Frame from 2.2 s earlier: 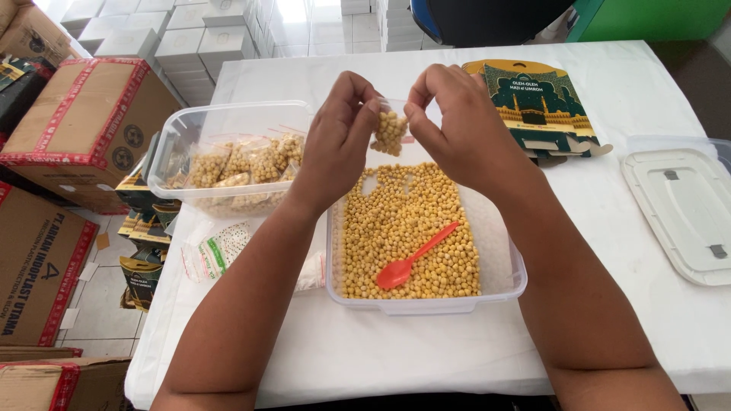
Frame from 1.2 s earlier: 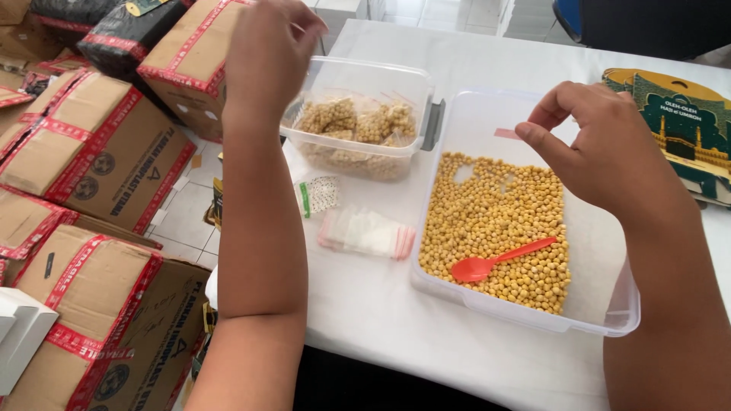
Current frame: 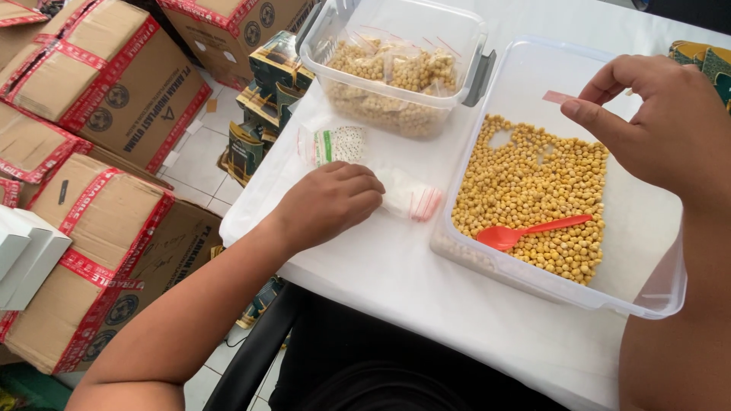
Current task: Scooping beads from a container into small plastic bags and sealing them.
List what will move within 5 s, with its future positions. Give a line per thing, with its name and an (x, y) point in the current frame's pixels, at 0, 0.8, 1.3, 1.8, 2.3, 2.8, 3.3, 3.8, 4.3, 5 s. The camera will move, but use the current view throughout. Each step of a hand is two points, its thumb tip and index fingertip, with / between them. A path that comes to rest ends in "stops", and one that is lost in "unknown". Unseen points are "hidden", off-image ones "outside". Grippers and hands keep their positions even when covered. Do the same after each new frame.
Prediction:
small clear zip bag with red seal: hidden (662, 26) (643, 59) (625, 62) (634, 72) (646, 62) (644, 70) (638, 65) (612, 70) (614, 74)
red plastic spoon: (527, 231) (527, 231) (527, 231) (527, 231) (527, 231) (527, 231) (527, 231) (527, 231) (527, 243) (525, 208)
left hand: (379, 203)/(374, 203) (658, 4)/(674, 3) (663, 58)/(607, 71) (624, 51)/(597, 77) (613, 84)/(600, 85) (616, 96)/(712, 13) (665, 109)/(693, 43) (671, 98)/(682, 37) (621, 103)/(650, 50) (631, 108)/(655, 47)
right hand: (562, 105)/(588, 111) (662, 46)/(674, 60) (632, 64)/(631, 87) (594, 75)/(630, 94) (651, 83)/(648, 109) (644, 68)/(651, 86) (637, 56)/(677, 103) (673, 59)/(700, 89) (561, 237)/(557, 246) (538, 203)/(552, 219)

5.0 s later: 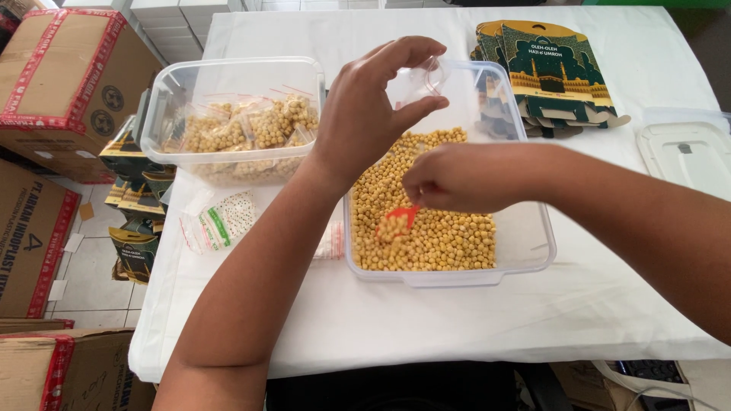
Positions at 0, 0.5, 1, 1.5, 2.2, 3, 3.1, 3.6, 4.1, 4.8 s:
small clear zip bag with red seal: (423, 81) (424, 87) (428, 105) (430, 109) (428, 88) (424, 101) (427, 106) (431, 110) (431, 96) (424, 77)
red plastic spoon: (415, 208) (467, 171) (524, 82) (519, 82) (433, 220) (538, 90) (536, 85) (532, 88) (521, 114) (457, 194)
left hand: (448, 103)/(439, 53) (448, 111)/(443, 62) (458, 134)/(454, 86) (455, 139)/(456, 92) (443, 106)/(444, 70) (453, 129)/(447, 84) (454, 137)/(451, 88) (460, 138)/(454, 94) (447, 113)/(444, 76) (450, 88)/(438, 54)
right hand: (422, 201)/(438, 210) (473, 167)/(479, 178) (543, 76)/(535, 82) (551, 75)/(553, 99) (439, 211)/(446, 227) (551, 89)/(544, 95) (551, 82)/(544, 90) (545, 81)/(547, 98) (534, 111)/(532, 125) (463, 189)/(466, 202)

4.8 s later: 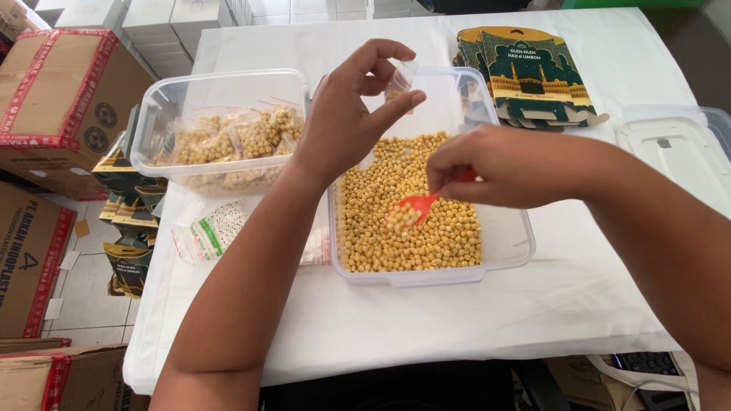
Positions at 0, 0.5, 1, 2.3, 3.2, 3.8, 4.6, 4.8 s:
small clear zip bag with red seal: (399, 86) (408, 115) (412, 119) (412, 124) (404, 99) (410, 117) (417, 120) (403, 127)
red plastic spoon: (435, 196) (502, 115) (494, 96) (487, 90) (444, 191) (497, 94) (439, 217) (424, 240)
left hand: (424, 95)/(411, 64) (439, 136)/(429, 99) (440, 148)/(432, 104) (439, 150)/(432, 112) (427, 104)/(416, 69) (437, 143)/(429, 102) (439, 123)/(427, 91) (435, 117)/(409, 96)
right hand: (444, 191)/(447, 204) (516, 117)/(516, 119) (515, 96)/(516, 104) (500, 84)/(527, 101) (453, 188)/(454, 197) (524, 90)/(522, 95) (444, 209)/(463, 227) (436, 143)/(432, 151)

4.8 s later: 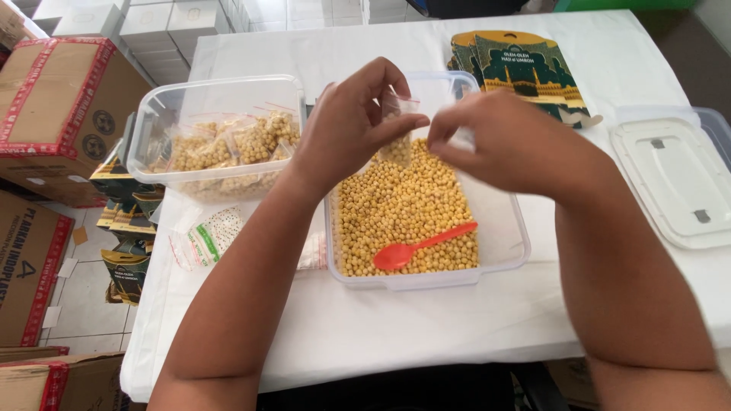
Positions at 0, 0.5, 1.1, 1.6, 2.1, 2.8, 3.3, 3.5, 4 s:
small clear zip bag with red seal: (396, 132) (406, 102) (417, 107) (402, 107) (384, 91) hidden hidden hidden hidden
left hand: (428, 122)/(401, 102) (402, 82)/(394, 90) (407, 86)/(399, 98) (391, 83)/(383, 94) (392, 86)/(377, 68) (240, 118)/(240, 118) (300, 265)/(306, 233) (284, 268)/(287, 269) (272, 234)/(273, 231)
right hand: (429, 148)/(426, 156) (422, 75)/(428, 87) (416, 77)/(419, 87) (419, 81)/(424, 88) (415, 72)/(422, 79) (403, 91)/(410, 99) (399, 93)/(411, 104) (399, 93)/(411, 103) (403, 83)/(415, 93)

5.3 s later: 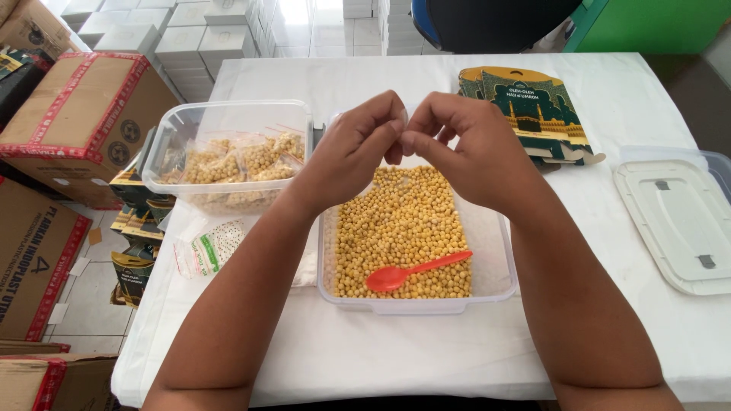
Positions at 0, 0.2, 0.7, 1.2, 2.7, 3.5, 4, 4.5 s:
small clear zip bag with red seal: (404, 128) (405, 129) (406, 125) (408, 131) (424, 139) (408, 149) (404, 128) (406, 126)
red plastic spoon: (415, 269) (415, 269) (415, 269) (415, 269) (415, 269) (415, 269) (415, 269) (401, 230)
left hand: (398, 124)/(395, 141) (400, 122)/(395, 140) (405, 120)/(399, 140) (397, 130)/(390, 139) (438, 156)/(426, 116) (426, 155)/(421, 135) (417, 136)/(404, 127) (411, 146)/(405, 117)
right hand: (403, 137)/(410, 146) (407, 133)/(405, 146) (410, 130)/(415, 142) (419, 133)/(426, 145) (431, 125)/(445, 156) (412, 131)/(441, 147) (425, 232)/(428, 243) (407, 230)/(411, 238)

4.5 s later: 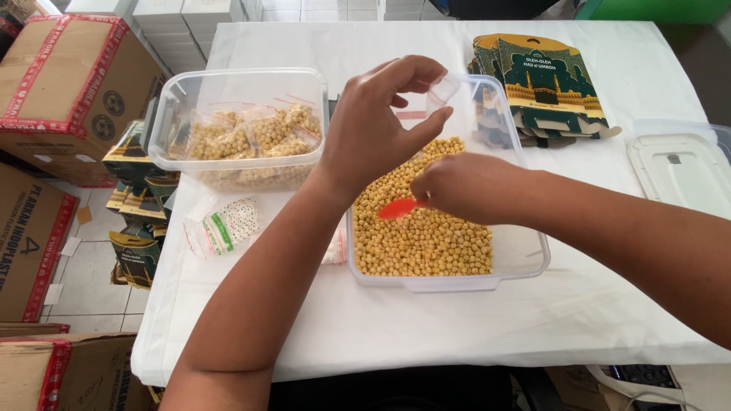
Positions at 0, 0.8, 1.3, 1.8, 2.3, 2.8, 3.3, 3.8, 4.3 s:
small clear zip bag with red seal: (441, 90) (433, 111) (437, 129) (440, 131) (438, 101) (437, 100) (434, 109) (438, 123) (438, 124)
red plastic spoon: (419, 202) (470, 176) (528, 106) (534, 110) (498, 149) (427, 230) (494, 153) (525, 105) (528, 99)
left hand: (445, 112)/(440, 79) (440, 127)/(441, 98) (461, 146)/(453, 117) (463, 148)/(456, 120) (457, 107)/(440, 91) (454, 99)/(441, 78) (461, 123)/(446, 92) (466, 145)/(454, 108) (468, 146)/(454, 109)
right hand: (427, 203)/(430, 210) (473, 175)/(475, 187) (542, 107)/(544, 108) (551, 106)/(557, 114) (522, 142)/(512, 159) (435, 223)/(434, 233) (505, 152)/(499, 161) (539, 103)/(538, 109) (548, 95)/(545, 103)

